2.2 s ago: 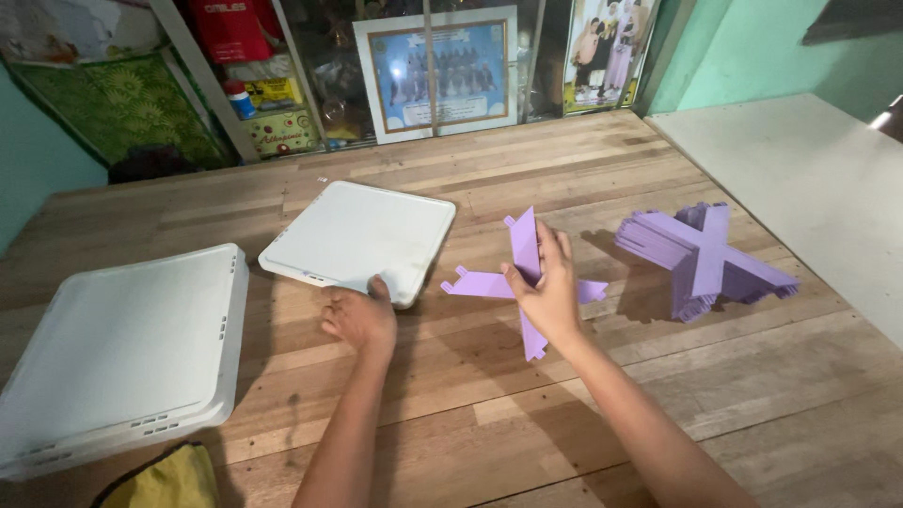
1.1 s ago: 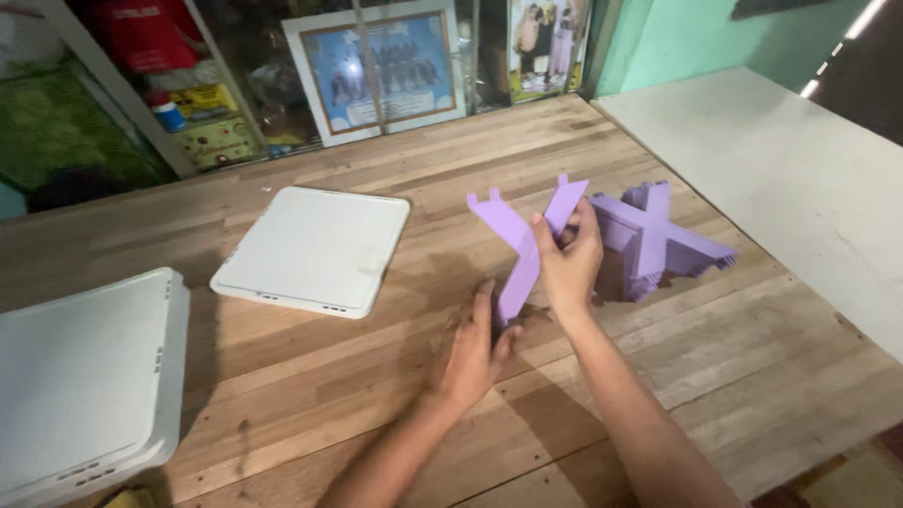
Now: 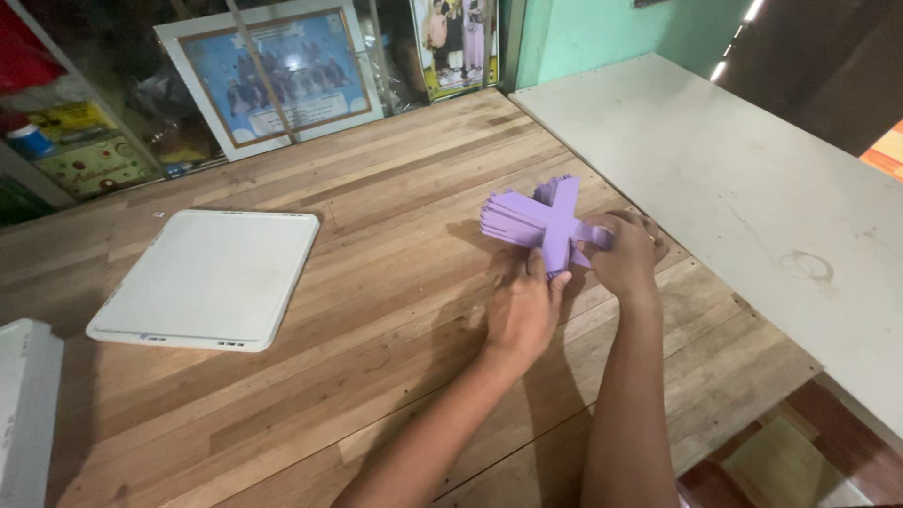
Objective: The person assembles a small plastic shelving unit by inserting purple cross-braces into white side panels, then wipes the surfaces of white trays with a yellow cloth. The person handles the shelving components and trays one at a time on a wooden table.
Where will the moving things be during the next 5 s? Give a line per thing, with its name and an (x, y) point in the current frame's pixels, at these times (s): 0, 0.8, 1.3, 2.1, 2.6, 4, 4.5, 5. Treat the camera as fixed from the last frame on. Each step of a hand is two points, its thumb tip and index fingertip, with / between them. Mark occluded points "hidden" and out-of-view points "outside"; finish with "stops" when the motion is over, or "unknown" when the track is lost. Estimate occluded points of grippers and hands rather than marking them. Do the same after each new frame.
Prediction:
purple plastic cross-brace: (560, 226) (498, 240) stops
white square plastic tray: (210, 277) (210, 277) (210, 277) (210, 277) (210, 277) (240, 314) (226, 303) (228, 288)
yellow cloth with black trim: outside outside outside outside (68, 406) (152, 382) (251, 332) (132, 347)
left hand: (566, 276)/(533, 252) (232, 355)/(232, 347) outside outside outside/(3, 401) (175, 372)/(136, 347) (291, 342)/(250, 303) (159, 338)/(137, 303)
right hand: (583, 246)/(587, 225) (305, 332)/(291, 311) outside (29, 465)/(33, 439) (266, 294)/(295, 272) (295, 273)/(280, 284) (306, 253)/(279, 271) (302, 257)/(290, 264)

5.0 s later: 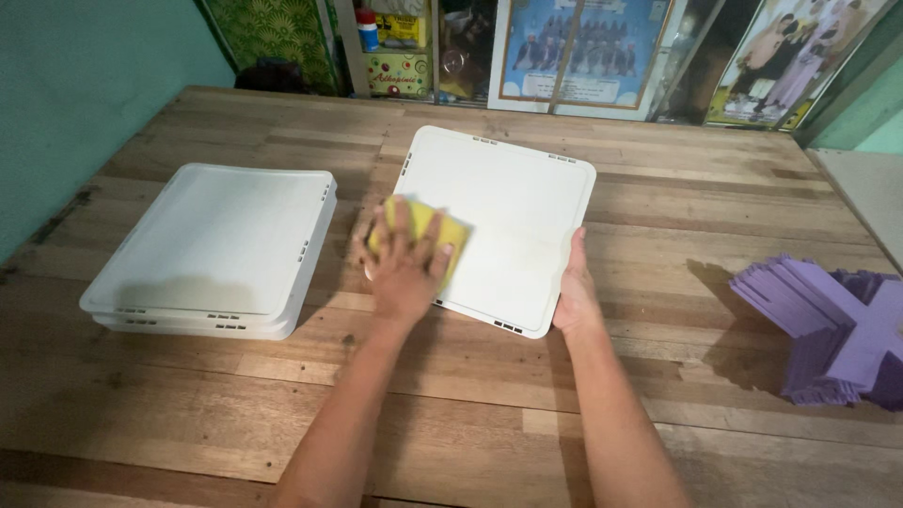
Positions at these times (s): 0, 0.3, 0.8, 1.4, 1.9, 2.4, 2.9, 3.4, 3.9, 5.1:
yellow cloth with black trim: (418, 240) (442, 249) (480, 251) (530, 271) (422, 201) (563, 181) (421, 173) (549, 186) (545, 220) (526, 303)
left hand: (451, 244)/(443, 208) (481, 258)/(457, 212) (510, 271)/(503, 225) (562, 301)/(554, 248) (459, 201)/(426, 165) (591, 219)/(597, 168) (450, 171)/(430, 134) (565, 218)/(585, 179) (531, 250)/(567, 237) (524, 338)/(546, 327)
right hand: (580, 232)/(549, 230) (584, 230)/(544, 221) (586, 231)/(543, 224) (583, 234)/(537, 234) (582, 236)/(534, 230) (582, 247)/(534, 236) (590, 231)/(539, 225) (589, 238)/(547, 229) (600, 234)/(549, 224) (601, 230)/(551, 225)

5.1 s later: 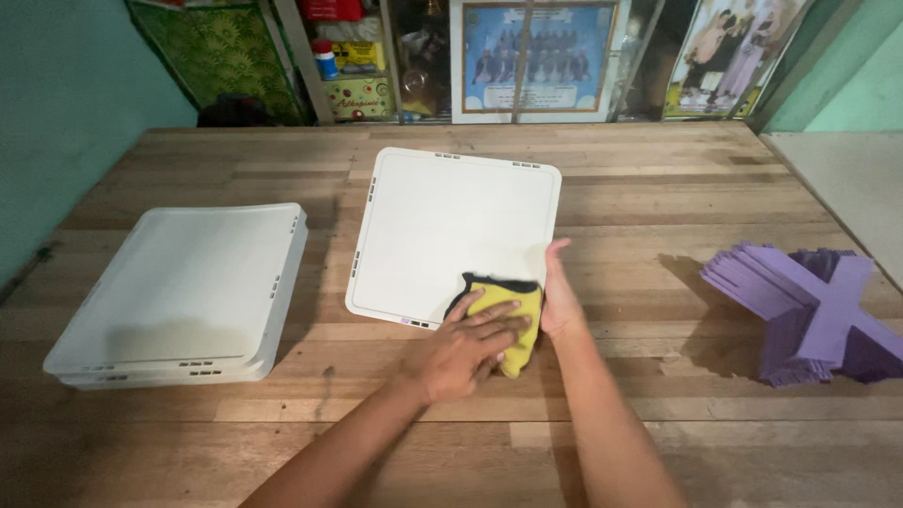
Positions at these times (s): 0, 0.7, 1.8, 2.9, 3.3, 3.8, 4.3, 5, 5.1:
yellow cloth with black trim: (499, 319) (368, 266) (381, 225) (402, 179) (425, 185) (412, 173) (372, 231) (502, 298) (499, 296)
left hand: (500, 355)/(520, 341) (394, 275)/(363, 248) (411, 234)/(387, 194) (428, 181)/(420, 147) (459, 196)/(443, 157) (445, 179)/(430, 141) (390, 232)/(375, 201) (539, 327)/(532, 275) (536, 326)/(532, 275)
right hand: (565, 239)/(518, 238) (541, 245)/(515, 239) (524, 252)/(521, 244) (501, 273)/(515, 252) (504, 273)/(504, 252) (503, 272)/(497, 254) (507, 265)/(503, 253) (565, 237)/(510, 239) (565, 238)/(510, 241)

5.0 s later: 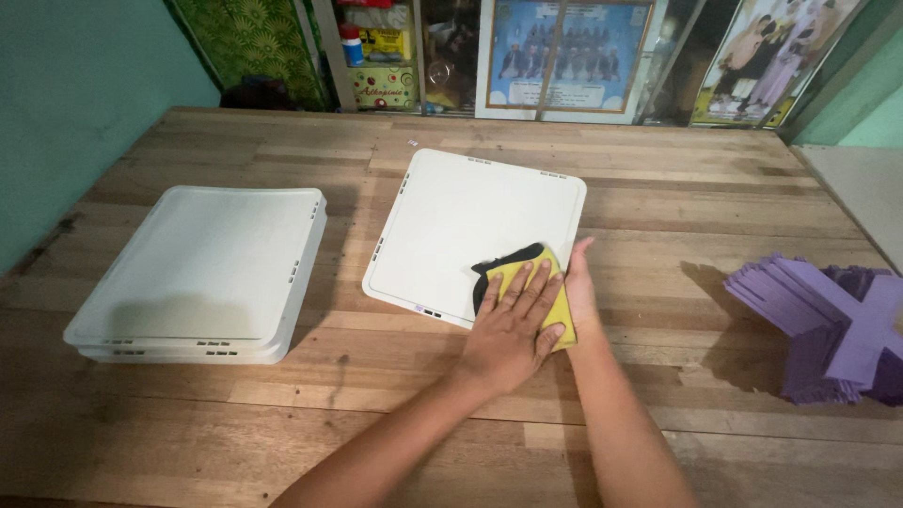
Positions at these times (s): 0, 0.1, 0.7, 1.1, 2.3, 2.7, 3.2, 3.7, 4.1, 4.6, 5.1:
yellow cloth with black trim: (525, 295) (522, 293) (419, 250) (525, 276) (546, 222) (488, 181) (432, 232) (506, 283) (414, 246) (520, 294) (414, 245)
left hand: (561, 326)/(557, 273) (559, 325)/(557, 273) (455, 259)/(436, 220) (556, 302)/(557, 253) (574, 246)/(588, 208) (517, 192)/(512, 159) (461, 238)/(450, 206) (537, 306)/(536, 261) (445, 255)/(428, 218) (556, 325)/(555, 274) (450, 253)/(436, 217)
right hand: (591, 237)/(533, 236) (590, 239)/(533, 239) (581, 237)/(537, 230) (581, 236)/(537, 236) (570, 248)/(552, 243) (580, 234)/(544, 240) (573, 237)/(543, 240) (581, 236)/(547, 236) (579, 235)/(543, 229) (582, 235)/(542, 247) (580, 235)/(547, 231)

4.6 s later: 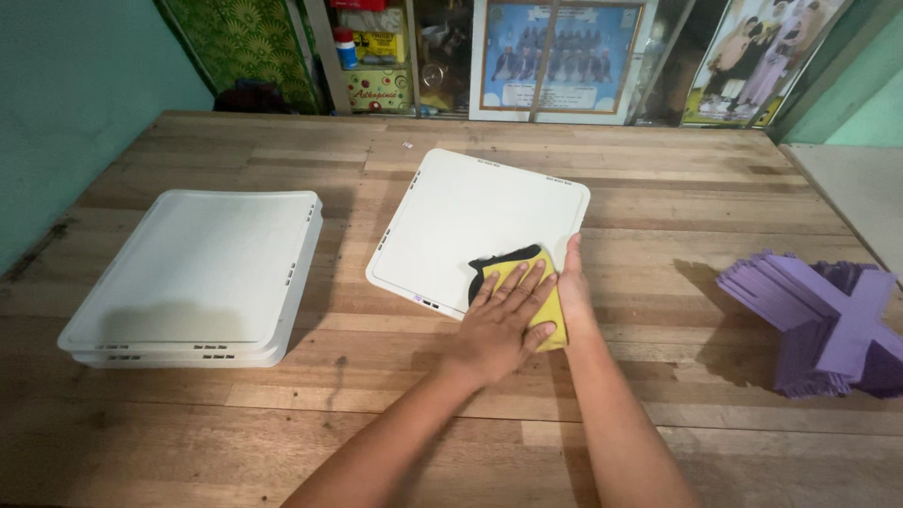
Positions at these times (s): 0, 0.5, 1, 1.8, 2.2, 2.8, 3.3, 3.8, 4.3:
white square plastic tray: (481, 240) (481, 241) (480, 240) (504, 206) (448, 209) (447, 229) (444, 215) (448, 214) (475, 203)
yellow cloth with black trim: (519, 295) (414, 247) (519, 297) (490, 256) (295, 168) (297, 170) (492, 248) (443, 212) (479, 249)
left hand: (555, 325)/(554, 276) (449, 255)/(435, 220) (564, 352)/(549, 278) (504, 268)/(484, 233) (317, 168)/(300, 160) (329, 193)/(297, 145) (531, 297)/(532, 233) (482, 247)/(469, 192) (515, 285)/(518, 235)
right hand: (579, 236)/(540, 249) (578, 237)/(545, 234) (579, 242)/(546, 249) (588, 232)/(559, 217) (619, 228)/(592, 217) (567, 243)/(531, 240) (564, 241)/(515, 240) (565, 244)/(516, 238) (575, 242)/(532, 232)

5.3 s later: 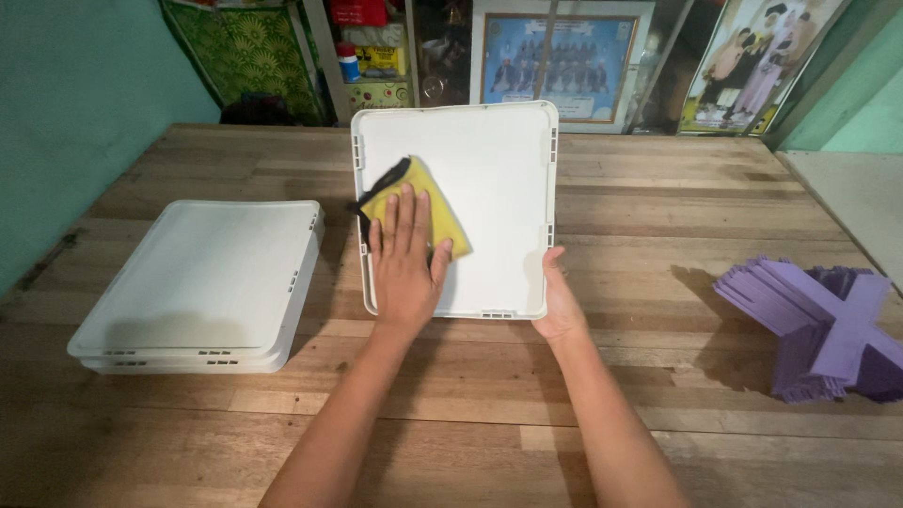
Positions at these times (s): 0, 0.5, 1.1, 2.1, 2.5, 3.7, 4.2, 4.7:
white square plastic tray: (456, 212) (488, 198) (496, 197) (486, 216) (466, 220) (470, 211) stops
yellow cloth with black trim: (413, 214) (457, 243) (437, 236) (386, 256) (381, 255) (396, 275) (396, 278) (408, 272)
left hand: (447, 239)/(420, 191) (497, 278)/(483, 224) (480, 273)/(444, 223) (397, 257)/(381, 251) (390, 255)/(372, 257) (397, 274)/(397, 268) (401, 277)/(402, 272) (411, 277)/(405, 252)
right hand: (558, 246)/(516, 241) (581, 242)/(535, 232) (583, 241)/(543, 234) (567, 243)/(541, 236) (517, 273)/(546, 232) (528, 269)/(539, 253) (531, 272)/(541, 253) (476, 270)/(476, 246)

